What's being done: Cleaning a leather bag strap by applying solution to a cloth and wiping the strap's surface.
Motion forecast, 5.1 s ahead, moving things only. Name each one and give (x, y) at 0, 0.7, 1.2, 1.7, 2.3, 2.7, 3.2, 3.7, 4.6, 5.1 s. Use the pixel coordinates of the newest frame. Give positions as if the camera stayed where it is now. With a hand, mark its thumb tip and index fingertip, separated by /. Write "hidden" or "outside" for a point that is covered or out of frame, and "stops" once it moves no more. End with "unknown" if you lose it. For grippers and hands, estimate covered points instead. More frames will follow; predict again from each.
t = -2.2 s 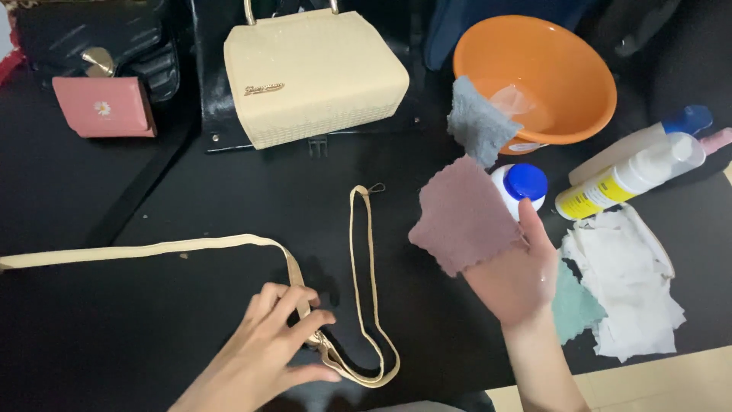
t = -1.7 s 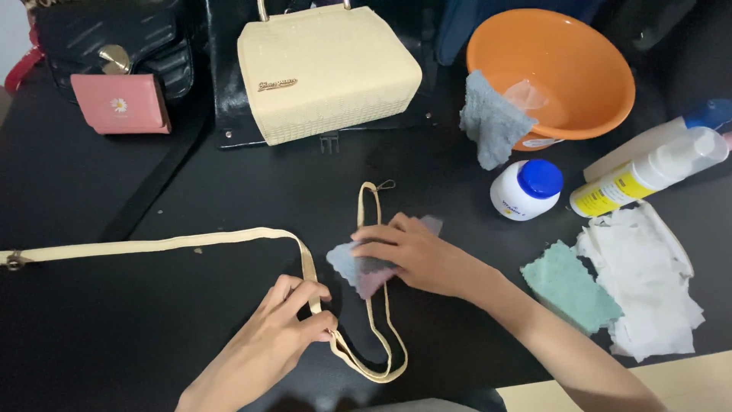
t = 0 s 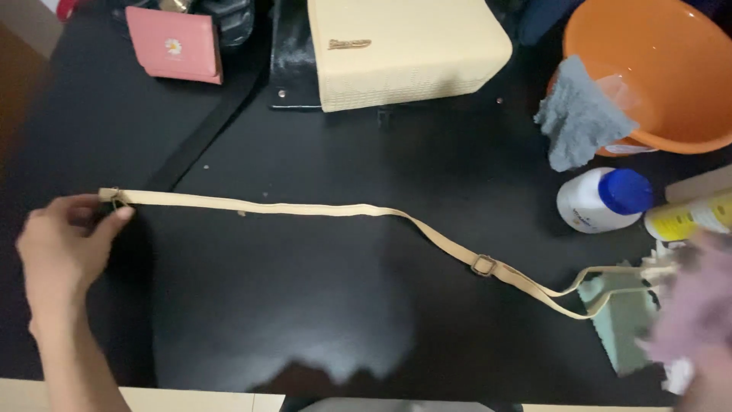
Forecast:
cream leather bag strap: (421, 227) (395, 199) (336, 186) (403, 178) (417, 179) (410, 175) (416, 161) (426, 158) stops
pink-purple cleaning cloth: hidden (438, 225) (378, 207) (260, 124) (327, 144) (294, 173) (298, 163) (288, 176) (304, 196) (297, 188)
left hand: (127, 207)/(96, 201) (123, 199)/(116, 196) (66, 173)/(68, 171) (200, 140)/(198, 129) (273, 132)/(267, 125) (252, 123)/(246, 120) (280, 135)/(283, 127) (252, 126)/(276, 160) (227, 118)/(259, 123) (266, 127)/(294, 127)

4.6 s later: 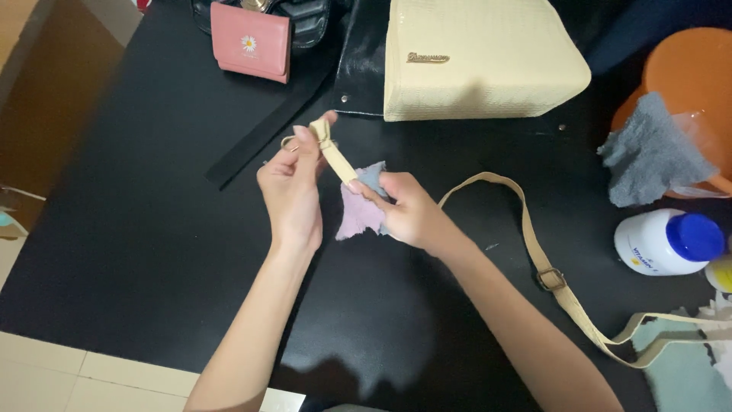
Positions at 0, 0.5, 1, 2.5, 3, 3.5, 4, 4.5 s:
cream leather bag strap: (494, 177) (498, 178) (499, 177) (514, 184) (362, 174) (383, 164) (349, 168) (372, 178)
pink-purple cleaning cloth: (363, 204) (357, 195) (350, 187) (400, 184) (391, 198) (415, 191) (391, 201) (403, 204)
left hand: (309, 122)/(335, 129) (346, 135)/(368, 136) (339, 134)/(365, 132) (378, 153)/(388, 150) (301, 131)/(313, 131) (284, 139)/(303, 145) (376, 161)/(401, 136) (330, 139)/(357, 118)
right hand: (352, 186)/(373, 211) (361, 195)/(347, 197) (355, 178)/(342, 195) (416, 181)/(402, 193) (402, 192)/(401, 208) (431, 191)/(416, 201) (408, 200)/(398, 208) (417, 206)/(405, 214)

